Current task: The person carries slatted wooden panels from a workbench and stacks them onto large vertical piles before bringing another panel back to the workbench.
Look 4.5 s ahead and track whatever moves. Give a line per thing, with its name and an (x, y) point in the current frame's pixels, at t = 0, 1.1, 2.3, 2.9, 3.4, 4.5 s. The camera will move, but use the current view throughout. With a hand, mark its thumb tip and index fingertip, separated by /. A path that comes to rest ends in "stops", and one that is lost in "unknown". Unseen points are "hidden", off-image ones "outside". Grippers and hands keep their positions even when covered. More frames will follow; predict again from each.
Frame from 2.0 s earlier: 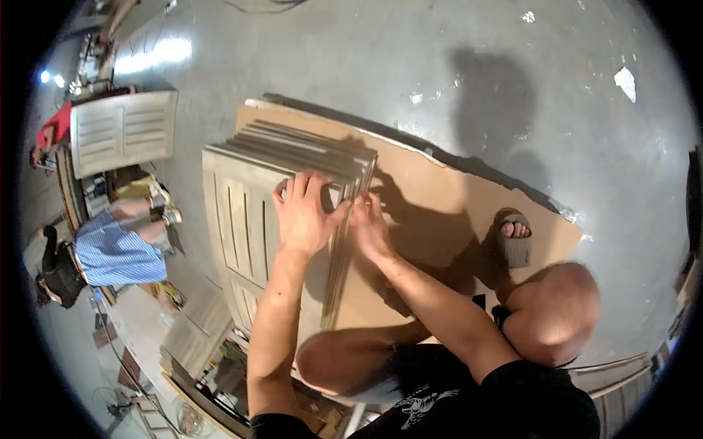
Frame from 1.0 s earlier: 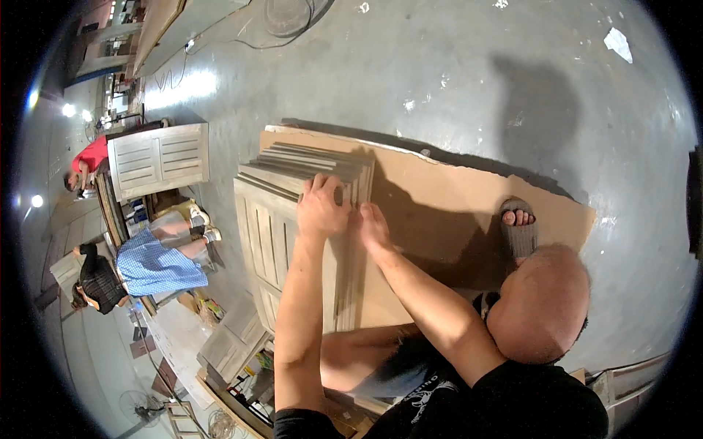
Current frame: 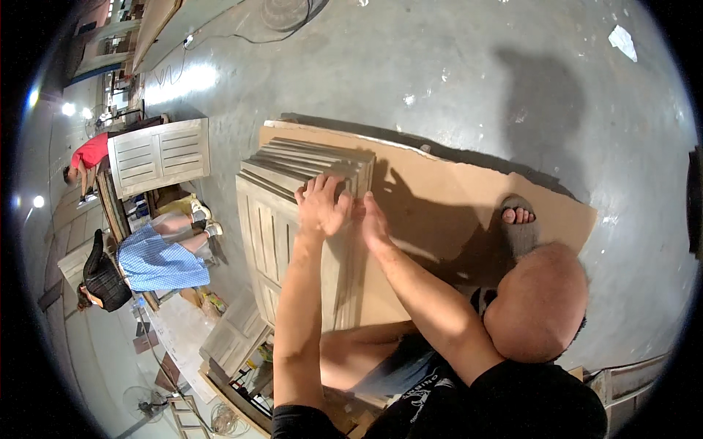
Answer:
bundle of slatted wooden panels: (275, 252) (309, 284) (312, 297) (339, 283) (295, 299) (293, 260)
left hand: (346, 196)/(339, 181) (299, 337)/(292, 341) (304, 345)/(319, 337) (311, 338)/(318, 327) (297, 373)/(298, 361) (290, 369)/(291, 357)
right hand: (369, 196)/(359, 201) (358, 213)/(366, 197) (349, 208)/(378, 185) (331, 194)/(357, 171) (285, 175)/(301, 154) (239, 151)/(247, 127)

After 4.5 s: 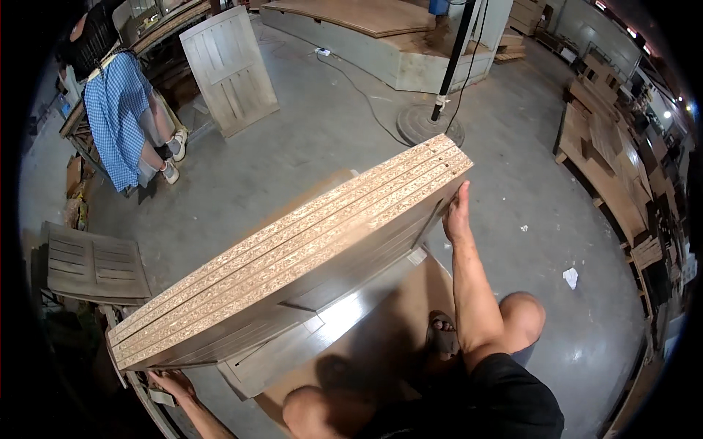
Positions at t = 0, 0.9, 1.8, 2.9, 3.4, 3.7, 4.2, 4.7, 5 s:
bundle of slatted wooden panels: (313, 274) (294, 296) (274, 300) hidden hidden hidden hidden hidden hidden
left hand: (146, 369)/(151, 358) (163, 364)/(168, 352) (153, 382)/(177, 378) unknown
right hand: (467, 182)/(444, 173) (458, 186)/(450, 175) (444, 104)/(434, 127) unknown

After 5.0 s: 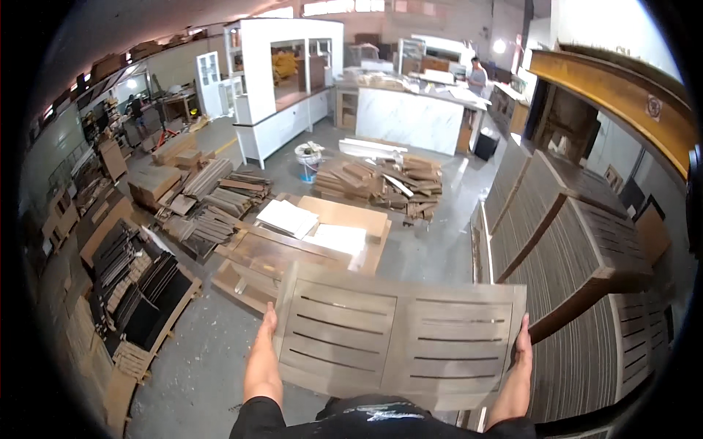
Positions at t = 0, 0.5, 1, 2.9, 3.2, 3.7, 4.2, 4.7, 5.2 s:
bundle of slatted wooden panels: (398, 335) (423, 240) (448, 190) (521, 146) (519, 154) (520, 144) (531, 146) (543, 146) (547, 150)
left hand: (275, 301)/(284, 306) (318, 218)/(322, 225) (373, 164)/(377, 173) (564, 133)/(566, 143) (567, 155)/(571, 164) (541, 140)/(547, 136) (544, 145)/(548, 148) (543, 153)/(547, 148) (529, 144)/(532, 149)
right hand: (528, 314)/(508, 317) (518, 224)/(509, 237) (525, 195)/(518, 210) (460, 150)/(460, 168) (464, 144)/(463, 161) (464, 137)/(459, 153) (490, 135)/(486, 150) (513, 138)/(514, 153) (526, 153)/(528, 167)

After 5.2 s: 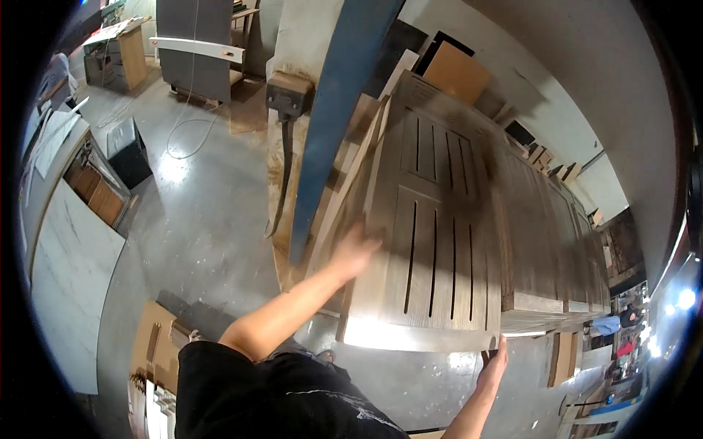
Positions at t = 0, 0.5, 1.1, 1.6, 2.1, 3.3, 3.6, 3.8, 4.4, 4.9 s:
bundle of slatted wooden panels: (437, 214) (431, 219) (436, 214) (431, 225) (434, 226) (436, 208) (439, 196) (443, 185) stops
left hand: (377, 240)/(366, 220) (381, 249)/(362, 225) (384, 235)/(366, 213) (373, 310)/(352, 276) (359, 330)/(342, 290) (358, 298)/(349, 283) (353, 281)/(353, 273) (358, 275)/(360, 269) (359, 233)/(352, 237) (360, 238)/(353, 238)
right hand: (509, 340)/(501, 335) (496, 341)/(488, 333) (500, 324)/(493, 318) (507, 329)/(496, 321) (508, 328)/(495, 319) (509, 316)/(494, 311) (522, 302)/(510, 300) (528, 293)/(516, 291) (501, 292)/(485, 292) (508, 283)/(492, 279)

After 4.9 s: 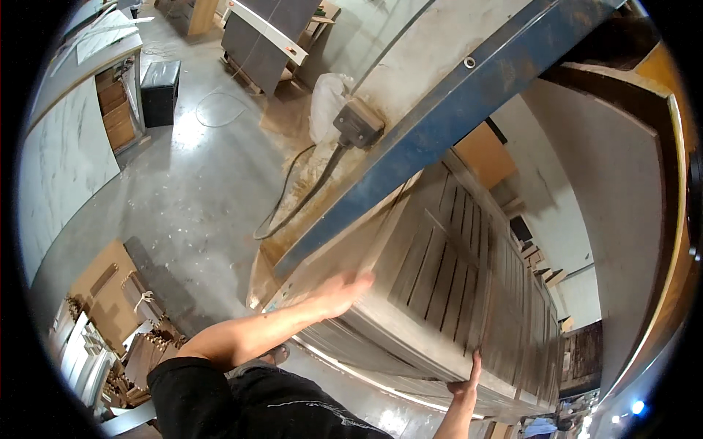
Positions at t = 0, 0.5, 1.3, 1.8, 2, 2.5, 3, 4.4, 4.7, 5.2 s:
bundle of slatted wooden panels: (453, 250) (447, 244) (446, 257) (448, 262) (446, 260) (455, 271) (457, 275) (446, 260) (437, 248) (438, 251)
left hand: (375, 276)/(359, 273) (380, 271)/(364, 271) (355, 265)/(355, 266) (343, 323)/(336, 292) (338, 316)/(330, 290) (340, 324)/(334, 287) (358, 320)/(337, 268) (354, 256)/(360, 269) (368, 264)/(364, 267) (379, 265)/(370, 259)
right hand: (478, 356)/(463, 350) (481, 351)/(467, 347) (470, 367)/(454, 357) (415, 371)/(432, 362) (414, 367)/(428, 361) (426, 372)/(455, 362) (432, 368)/(456, 359) (478, 344)/(460, 341) (478, 347)/(468, 336) (476, 334)/(474, 332)

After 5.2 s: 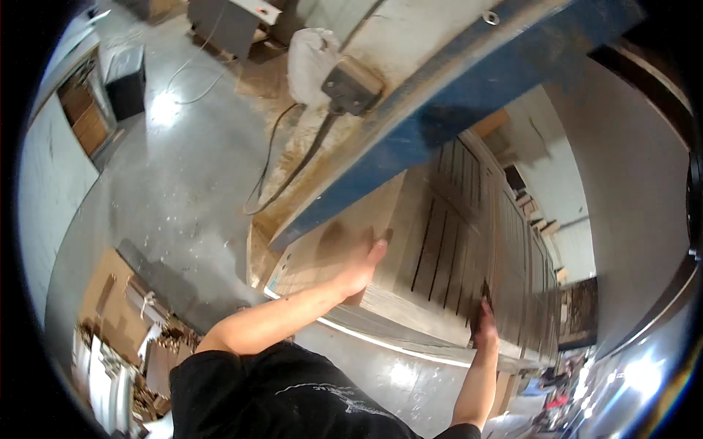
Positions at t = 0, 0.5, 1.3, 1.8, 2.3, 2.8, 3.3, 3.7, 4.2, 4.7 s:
left hand: (386, 245)/(373, 234) (377, 247)/(369, 232) (278, 294)/(278, 287) (386, 364)/(380, 362) (417, 389)/(410, 389) (457, 398)/(451, 397) (453, 384)/(448, 380) (503, 397)/(499, 397) (490, 393)/(488, 392) (524, 396)/(521, 396)
right hand: (484, 301)/(481, 297) (474, 298)/(475, 295) (414, 357)/(397, 345) (408, 405)/(401, 400) (391, 436)/(385, 433) (408, 437)/(405, 436) (478, 432)/(475, 431) (467, 435)/(463, 434) (514, 417)/(512, 416) (496, 430)/(491, 431)

